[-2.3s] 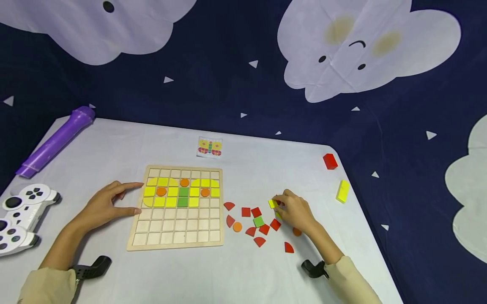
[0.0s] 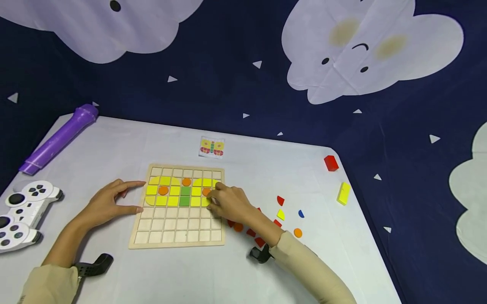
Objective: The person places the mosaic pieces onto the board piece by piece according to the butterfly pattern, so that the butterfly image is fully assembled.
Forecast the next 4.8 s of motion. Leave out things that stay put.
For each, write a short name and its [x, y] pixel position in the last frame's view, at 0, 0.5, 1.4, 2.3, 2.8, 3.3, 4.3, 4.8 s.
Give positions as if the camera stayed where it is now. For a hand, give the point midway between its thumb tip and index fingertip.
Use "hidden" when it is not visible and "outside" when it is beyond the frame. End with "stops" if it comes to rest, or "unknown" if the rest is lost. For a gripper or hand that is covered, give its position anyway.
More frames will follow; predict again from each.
yellow quarter-circle tile: [281, 215] [281, 215] [283, 215] [280, 213] [252, 208] [222, 203] [215, 202] [216, 202]
right hand: [209, 203] [239, 205] [284, 216] [278, 217] [251, 211] [222, 206] [215, 204] [226, 204]

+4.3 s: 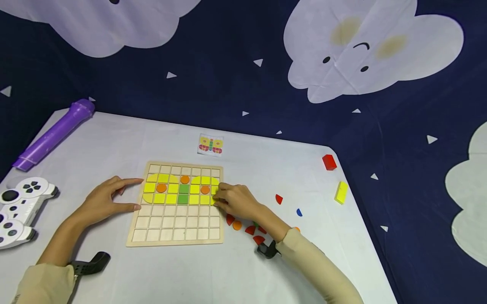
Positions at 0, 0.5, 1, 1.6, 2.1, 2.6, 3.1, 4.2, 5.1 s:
red quarter-circle tile: [230, 220] [230, 220] [229, 219] [230, 218] [203, 211] [169, 214] [148, 211] stops
right hand: [214, 203] [225, 203] [232, 217] [233, 218] [207, 212] [173, 214] [153, 212] [157, 208] [241, 211]

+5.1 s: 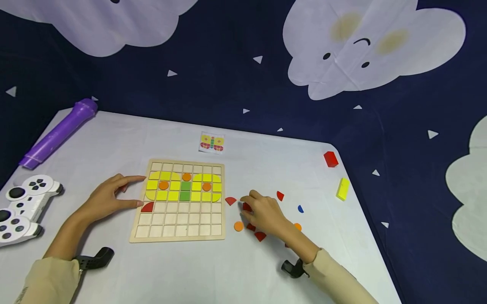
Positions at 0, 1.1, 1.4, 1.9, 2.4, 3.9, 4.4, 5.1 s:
red square tile: [247, 207] [234, 205] [215, 207] [185, 208] [164, 207] [160, 207] stops
right hand: [242, 208] [238, 208] [218, 209] [190, 211] [170, 210] [214, 206] [249, 206] [257, 209]

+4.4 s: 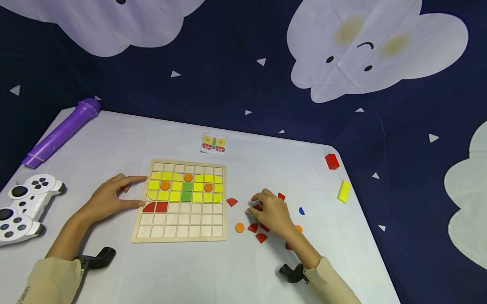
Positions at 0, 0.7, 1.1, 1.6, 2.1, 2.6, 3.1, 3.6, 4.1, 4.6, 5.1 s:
red square tile: [258, 208] [257, 207] [241, 203] [202, 205] [176, 207] stops
right hand: [250, 208] [258, 210] [242, 205] [205, 208] [180, 209] [173, 208] [179, 207] [232, 210] [261, 220] [261, 218] [255, 217]

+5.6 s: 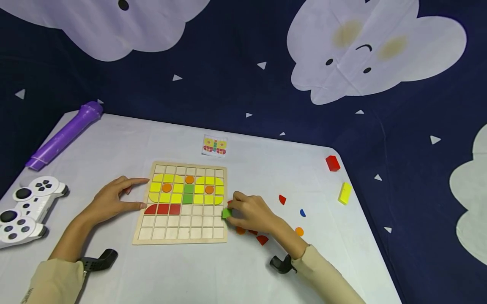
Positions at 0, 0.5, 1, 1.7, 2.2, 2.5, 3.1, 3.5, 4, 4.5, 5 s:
green square tile: [226, 214] [201, 210] [188, 210] stops
red square tile: [266, 228] [266, 228] [266, 228] [266, 228] [267, 228] [267, 227] [267, 227] [257, 220] [225, 210] [201, 209] [197, 209]
right hand: [228, 215] [203, 211] [189, 211] [188, 211] [229, 211] [253, 219] [269, 230] [259, 223] [228, 213] [204, 211] [197, 211]

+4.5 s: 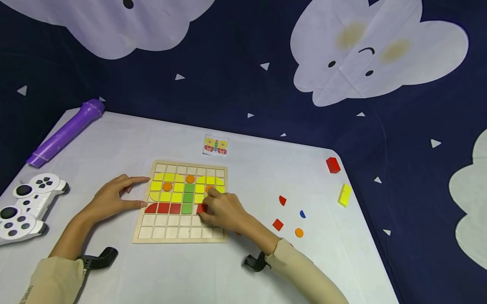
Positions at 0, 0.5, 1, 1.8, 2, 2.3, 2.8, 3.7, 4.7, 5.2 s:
red square tile: [278, 225] [278, 225] [278, 225] [278, 225] [278, 225] [278, 224] [274, 221] [228, 210] [208, 209] [209, 209]
right hand: [204, 211] [197, 211] [199, 210] [261, 225] [272, 226] [279, 227] [276, 225] [231, 213] [210, 210] [232, 204]

